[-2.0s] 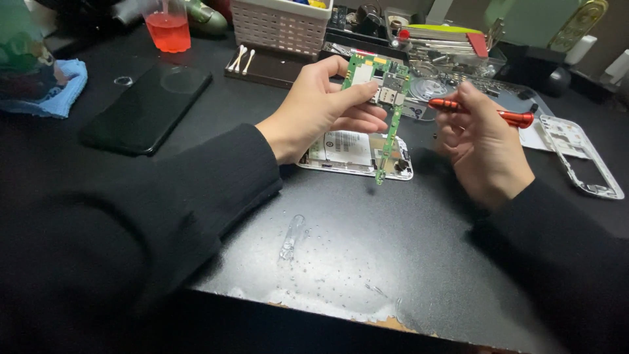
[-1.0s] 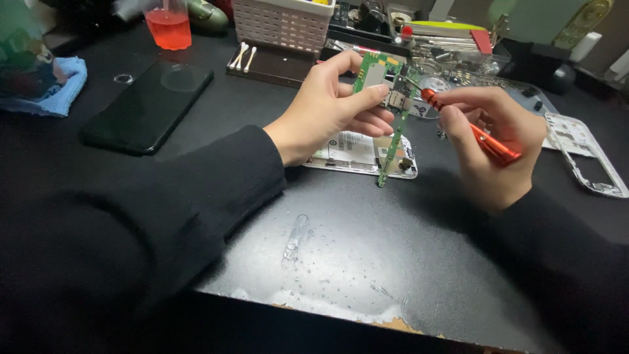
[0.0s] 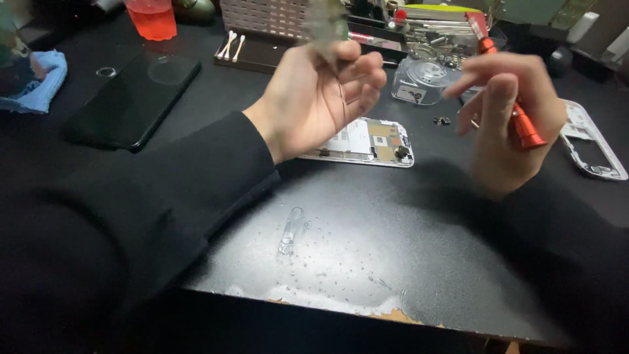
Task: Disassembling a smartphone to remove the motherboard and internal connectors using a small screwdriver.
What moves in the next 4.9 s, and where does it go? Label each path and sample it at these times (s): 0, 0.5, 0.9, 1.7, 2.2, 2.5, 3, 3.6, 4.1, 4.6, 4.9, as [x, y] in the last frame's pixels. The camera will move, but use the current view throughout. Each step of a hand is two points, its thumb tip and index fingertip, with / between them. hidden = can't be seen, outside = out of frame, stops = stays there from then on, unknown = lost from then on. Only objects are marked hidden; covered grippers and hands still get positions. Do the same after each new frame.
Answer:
green phone motherboard: [327, 28] [324, 48] [331, 60] [384, 117] [386, 125] [388, 137] [391, 145] [388, 140] [385, 120] stops
orange-red metal precision screwdriver: [509, 96] [492, 104] [488, 105] [470, 111] [466, 118] [461, 120] [456, 124] [466, 111] [464, 112] [465, 116] [464, 117]
left hand: [351, 52]/[345, 54] [341, 17]/[351, 68] [361, 40]/[359, 81] [401, 85]/[383, 152] [416, 102]/[386, 157] [420, 122]/[392, 170] [428, 121]/[442, 193] [422, 124]/[384, 160] [406, 80]/[383, 152] [405, 70]/[385, 152] [405, 69]/[386, 156]
right hand: [507, 81]/[472, 68] [472, 85]/[443, 91] [458, 86]/[443, 91] [418, 101]/[416, 97] [415, 107]/[413, 101] [429, 113]/[413, 121] [428, 123]/[413, 129] [412, 112]/[411, 116] [419, 105]/[411, 109] [416, 110]/[411, 112] [418, 109]/[414, 115]

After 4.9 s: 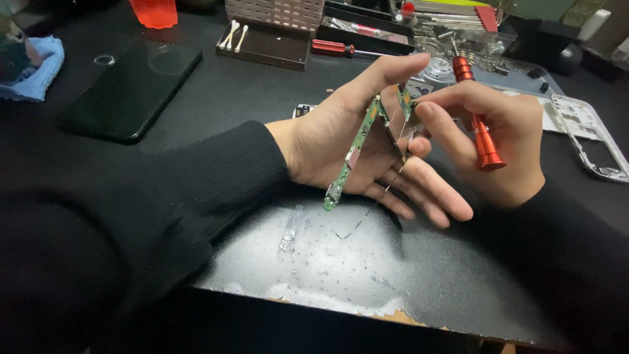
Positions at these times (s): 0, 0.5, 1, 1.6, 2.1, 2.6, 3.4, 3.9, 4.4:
green phone motherboard: [395, 114] [395, 106] [413, 113] [399, 109] [392, 104] [404, 119] [399, 105] [406, 110] [405, 104]
orange-red metal precision screwdriver: [476, 113] [475, 111] [499, 104] [501, 104] [499, 101] [491, 105] stops
left hand: [421, 59]/[396, 152] [413, 45]/[405, 148] [442, 151]/[433, 145] [414, 63]/[441, 150] [393, 28]/[434, 144] [407, 40]/[431, 152] [395, 24]/[435, 152] [406, 32]/[440, 160] [402, 29]/[442, 153]
right hand: [427, 103]/[423, 110] [425, 97]/[420, 117] [438, 99]/[437, 92] [440, 91]/[445, 84] [441, 83]/[440, 74] [422, 98]/[436, 85] [434, 101]/[431, 103] [436, 103]/[441, 110] [433, 100]/[440, 111]

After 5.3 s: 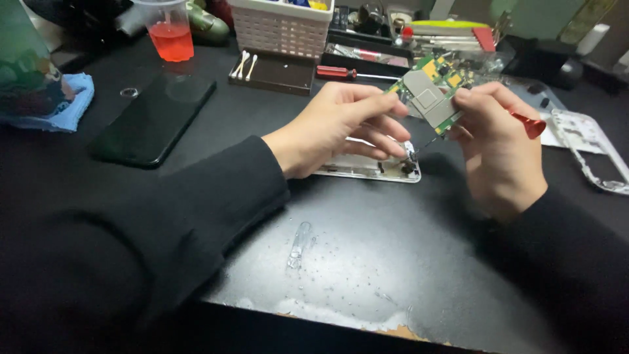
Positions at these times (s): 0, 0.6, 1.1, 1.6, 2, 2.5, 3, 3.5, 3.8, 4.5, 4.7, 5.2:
green phone motherboard: [429, 93] [353, 73] [344, 88] [350, 95] [362, 99] [362, 99] [362, 99] [362, 99] [362, 99] [362, 99] [362, 99] hidden
orange-red metal precision screwdriver: [516, 118] [547, 107] [469, 124] [438, 128] [445, 128] [566, 108] [527, 100] [469, 130] [473, 128] [472, 124] [481, 116] [507, 114]
opened white phone body with battery: [362, 162] [362, 162] [362, 162] [362, 157] [372, 151] [373, 146] [373, 148] [373, 149] [371, 146] [371, 145] [372, 131] [361, 81]
left hand: [399, 96]/[404, 119] [325, 67]/[339, 81] [327, 82]/[313, 65] [349, 98]/[349, 79] [373, 190]/[356, 124] [375, 184]/[356, 114] [379, 181]/[353, 123] [379, 181]/[352, 122] [377, 180]/[355, 116] [366, 129]/[363, 124] [362, 104]/[354, 118] [347, 73]/[339, 80]
right hand: [461, 94]/[469, 110] [518, 65]/[499, 79] [414, 136]/[432, 128] [392, 182]/[434, 139] [401, 183]/[440, 128] [567, 76]/[517, 78] [490, 75]/[476, 85] [435, 158]/[464, 128] [437, 157]/[465, 125] [439, 142]/[469, 119] [439, 125]/[477, 104] [531, 106]/[470, 80]

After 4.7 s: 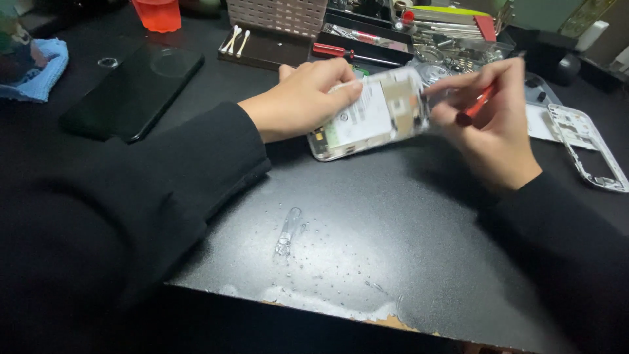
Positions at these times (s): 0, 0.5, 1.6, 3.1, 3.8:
orange-red metal precision screwdriver: [482, 100] [511, 97] [472, 118] [436, 120] [493, 93]
opened white phone body with battery: [369, 112] [359, 57] [359, 52] [356, 59] [374, 77]
left hand: [359, 85]/[349, 99] [344, 50]/[336, 58] [354, 51]/[342, 46] [357, 78]/[357, 41] [377, 89]/[382, 83]
right hand: [437, 109]/[479, 88] [538, 87]/[473, 62] [428, 99]/[424, 84] [399, 117]/[378, 111] [469, 70]/[456, 52]

